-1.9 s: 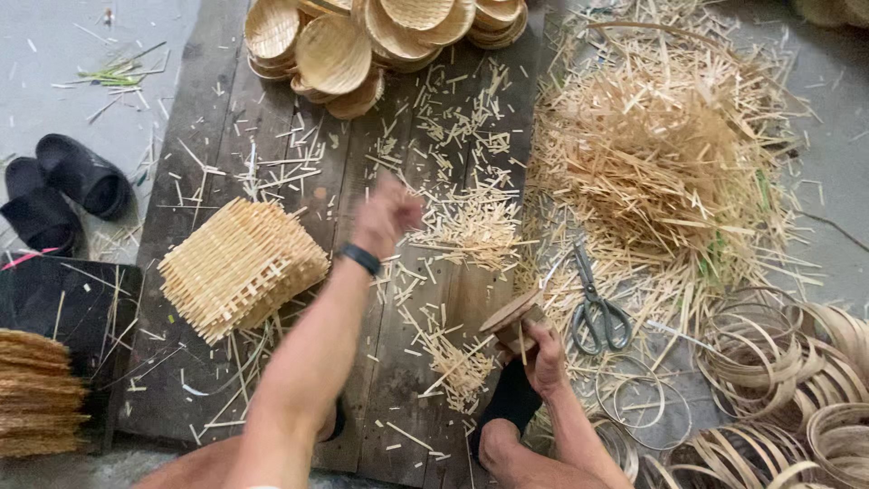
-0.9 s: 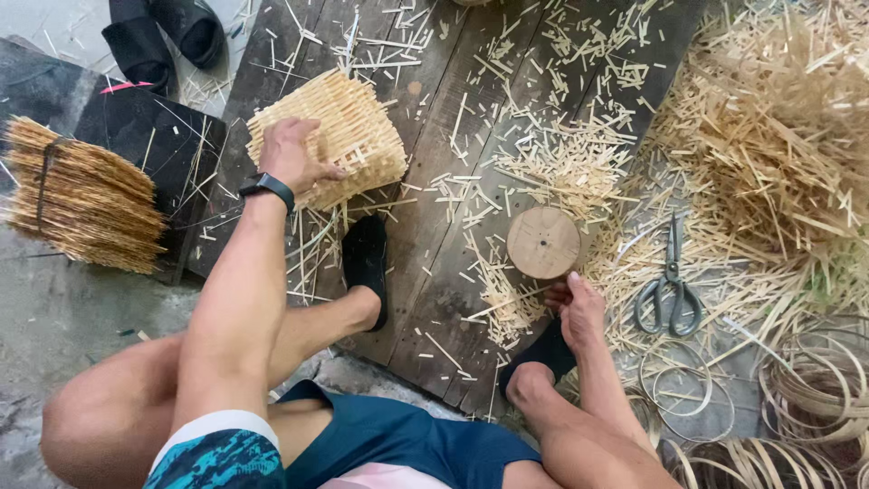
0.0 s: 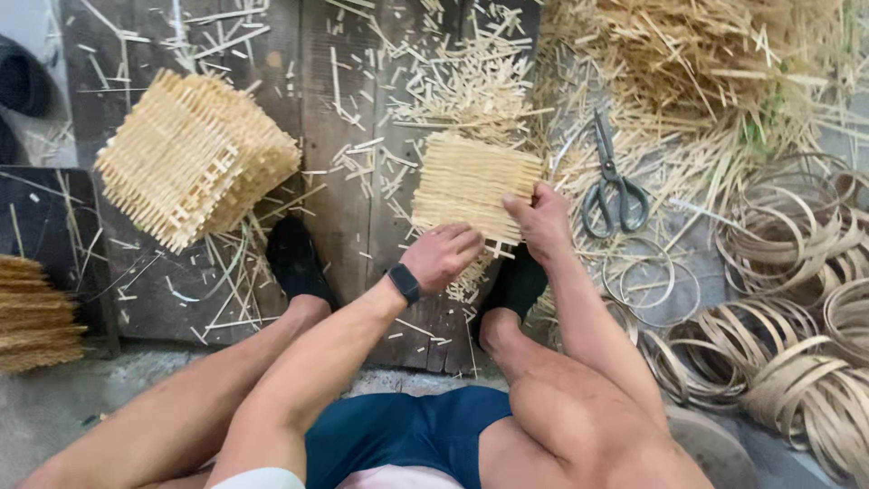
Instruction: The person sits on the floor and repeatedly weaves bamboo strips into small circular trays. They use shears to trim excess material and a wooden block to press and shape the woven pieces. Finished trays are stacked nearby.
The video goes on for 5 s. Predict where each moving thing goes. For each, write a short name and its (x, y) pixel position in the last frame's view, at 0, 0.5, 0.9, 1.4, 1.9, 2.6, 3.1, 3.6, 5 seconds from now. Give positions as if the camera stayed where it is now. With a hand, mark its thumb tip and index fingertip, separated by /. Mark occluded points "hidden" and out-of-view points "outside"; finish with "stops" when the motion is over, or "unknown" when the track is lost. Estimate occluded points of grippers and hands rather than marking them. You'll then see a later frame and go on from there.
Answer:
woven bamboo mat: (472, 190) (465, 193) (469, 190) (471, 187) (494, 192) (483, 237) stops
thin bamboo ring: (638, 272) (638, 272) (638, 272) (638, 272) (660, 281) (559, 251) (505, 293) (479, 288) (471, 213)
left hand: (469, 259)/(486, 241) (427, 194)/(415, 189) (453, 238)/(475, 208) (454, 232)/(475, 211) (488, 225)/(496, 188) (520, 188)/(522, 219) (460, 212)/(447, 238) (430, 200)/(438, 236) (427, 204)/(431, 191)
right hand: (503, 196)/(508, 181) (497, 196)/(506, 183) (499, 193)/(508, 180) (500, 195)/(511, 180) (661, 276)/(680, 272) (574, 318)/(575, 311) (541, 216)/(533, 253) (549, 213)/(550, 261) (516, 213)/(519, 205)

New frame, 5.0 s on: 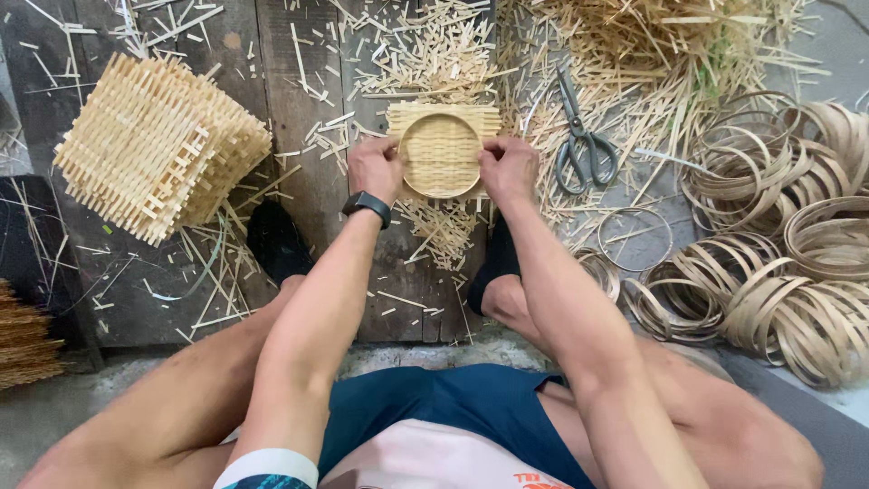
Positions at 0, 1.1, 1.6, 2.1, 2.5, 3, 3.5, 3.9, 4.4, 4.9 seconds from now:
round wooden block with handle: hidden hidden hidden hidden hidden hidden hidden (457, 174) (470, 179) (480, 173)
woven bamboo mat: (441, 151) (441, 151) (458, 143) (471, 141) (464, 149) (460, 169) (438, 195) (458, 203) (492, 159) (490, 152)
thin bamboo ring: (440, 155) (446, 156) (453, 147) (464, 143) (466, 144) (462, 166) (440, 196) hidden hidden hidden
large metal shears: (578, 134) (578, 134) (578, 134) (578, 134) (578, 134) (578, 134) (578, 134) (566, 162) (567, 177) (541, 194)
left hand: (397, 153)/(399, 140) (403, 145)/(397, 142) (447, 113)/(445, 104) (454, 105)/(448, 109) (456, 110)/(452, 116) (423, 137)/(410, 151) (424, 168)/(413, 154) (431, 219)/(443, 207) (478, 207)/(478, 156) (499, 200)/(466, 153)
right hand: (484, 154)/(485, 146) (480, 149)/(486, 145) (482, 149)/(483, 163) (447, 191)/(446, 209) (487, 128)/(495, 144) (438, 119)/(450, 123) (543, 151)/(549, 140) (586, 196)/(595, 191) (568, 212)/(576, 202) (550, 217)/(573, 198)

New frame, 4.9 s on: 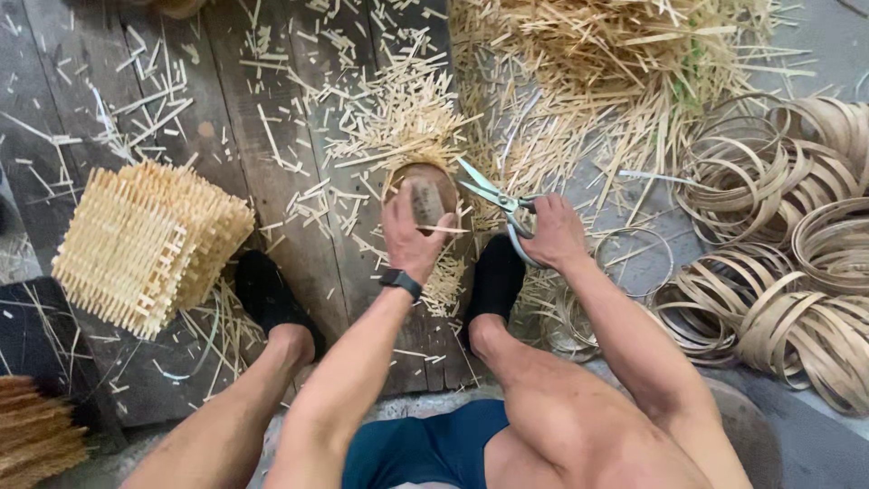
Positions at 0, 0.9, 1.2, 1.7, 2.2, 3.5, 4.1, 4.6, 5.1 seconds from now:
round wooden block with handle: (425, 198) (438, 210) (438, 214) (426, 210) (428, 210) (426, 207) (415, 207) (425, 205) (427, 215)
woven bamboo mat: (418, 183) (421, 191) (425, 195) (418, 194) (412, 187) (419, 188) (411, 195) (419, 195) (426, 205)
large metal shears: (505, 204) (490, 192) (507, 187) (495, 194) (488, 191) (490, 194) (488, 196) (482, 194) (535, 176)
left hand: (450, 222)/(407, 181) (436, 227)/(441, 185) (426, 234)/(446, 201) (448, 235)/(413, 194) (438, 234)/(425, 193) (432, 230)/(407, 181) (449, 231)/(437, 192) (439, 235)/(456, 217) (400, 190)/(383, 179)
right hand: (511, 230)/(533, 207) (511, 213)/(529, 193) (521, 203)/(540, 194) (524, 204)/(532, 195) (499, 212)/(524, 188) (517, 203)/(527, 193) (508, 212)/(525, 194) (502, 216)/(521, 192) (534, 202)/(562, 186)

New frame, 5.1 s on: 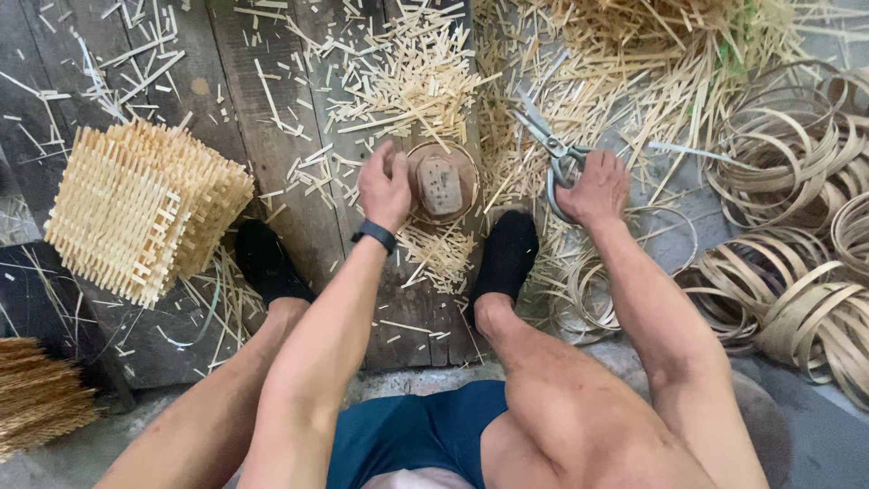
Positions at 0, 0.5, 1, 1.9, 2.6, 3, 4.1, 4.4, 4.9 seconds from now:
round wooden block with handle: (440, 185) (458, 204) (446, 194) (461, 203) (474, 220) (478, 220) (433, 190) stops
woven bamboo mat: (440, 174) (457, 172) (449, 190) (444, 185) (415, 191) (388, 75) hidden hidden hidden
woven bamboo mat: (114, 217) (114, 217) (114, 217) (114, 217) (114, 217) (114, 217) (114, 217) (122, 194) (200, 95)
left hand: (414, 157)/(396, 144) (444, 167)/(444, 158) (417, 170)/(423, 167) (442, 190)/(436, 177) (385, 147)/(383, 155) (344, 71)/(342, 54) (216, 183)/(89, 109) (176, 224)/(128, 194) (251, 192)/(262, 180)
right hand: (553, 178)/(585, 162) (485, 180)/(481, 172) (477, 187)/(478, 194) (446, 210)/(463, 193) (495, 211)/(480, 214) (494, 212)/(484, 209) (456, 192)/(459, 189) (461, 191)/(460, 186) (499, 175)/(479, 176)

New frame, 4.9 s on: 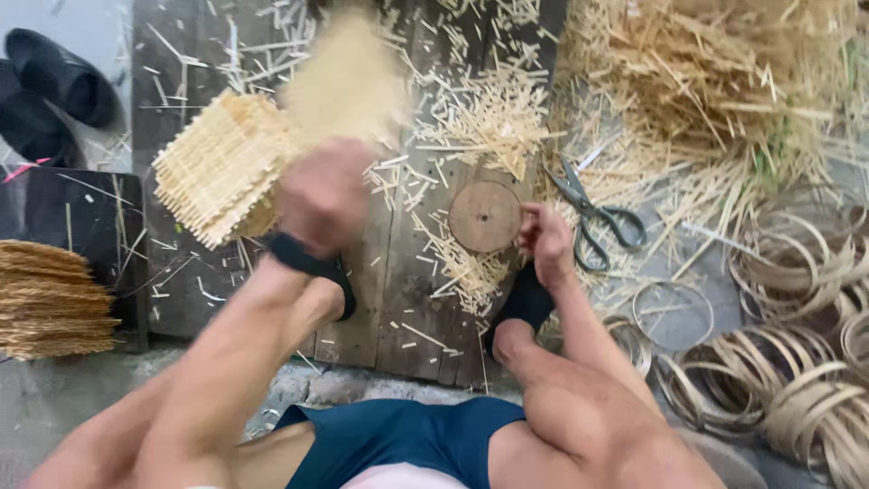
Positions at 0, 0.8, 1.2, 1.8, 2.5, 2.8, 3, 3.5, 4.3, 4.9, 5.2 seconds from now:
woven bamboo mat: (346, 84) (478, 212) (479, 207) (472, 215) (475, 214) (474, 213) (474, 211) (476, 211) (475, 222) (475, 212) (479, 208)
left hand: (343, 176)/(356, 167) (442, 217)/(435, 209) (462, 245)/(457, 240) (462, 250)/(457, 249) (464, 250)/(460, 251) (462, 253)/(460, 251) (463, 255)/(458, 251) (464, 252)/(457, 250) (447, 193)/(440, 164) (485, 247)/(501, 232) (480, 238)/(499, 231)
right hand: (547, 211)/(526, 209) (503, 222)/(513, 217) (503, 217)/(514, 213) (499, 218)/(527, 197) (489, 176)/(488, 175) (487, 174)/(487, 170) (487, 172)/(488, 169) (488, 173)/(489, 170) (495, 257)/(493, 247) (478, 262)/(475, 247) (576, 199)/(578, 197)

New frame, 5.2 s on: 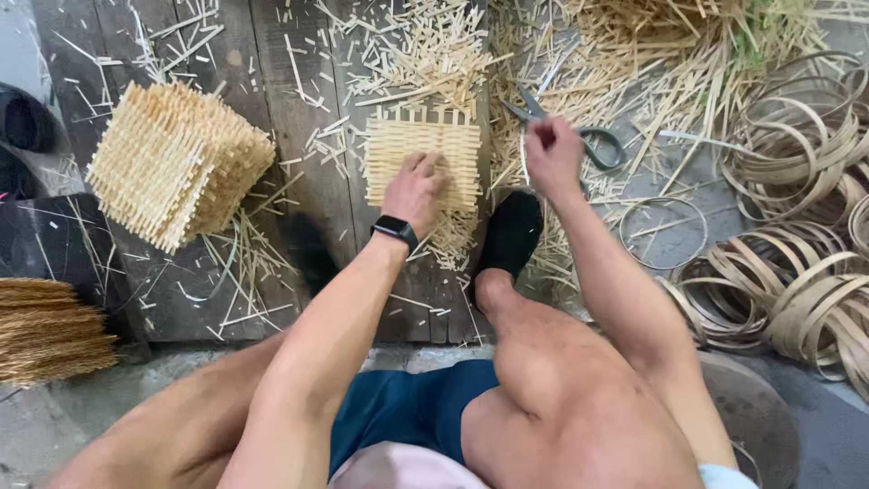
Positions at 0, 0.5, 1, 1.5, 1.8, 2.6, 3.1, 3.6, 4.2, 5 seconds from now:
thin bamboo strip: (524, 156) (455, 117) (494, 88) (447, 90) (422, 97) hidden hidden hidden hidden hidden
thin bamboo strip: hidden hidden hidden hidden hidden hidden (369, 85) (402, 117) (401, 118) (419, 126)
left hand: (429, 192)/(448, 181) (435, 191)/(438, 192) (383, 115)/(393, 106) (404, 109)/(407, 99) (395, 115)/(395, 111) (353, 112)/(353, 95) (345, 107)/(347, 104) (376, 127)/(375, 124) (388, 135)/(387, 132) (385, 131)/(389, 133)
right hand: (529, 131)/(531, 128) (459, 113)/(465, 109) (511, 96)/(510, 94) (494, 82)/(497, 91) (450, 88)/(454, 91) (481, 92)/(483, 73) (483, 84)/(493, 55) (426, 113)/(429, 109) (417, 104)/(425, 107) (461, 111)/(451, 118)

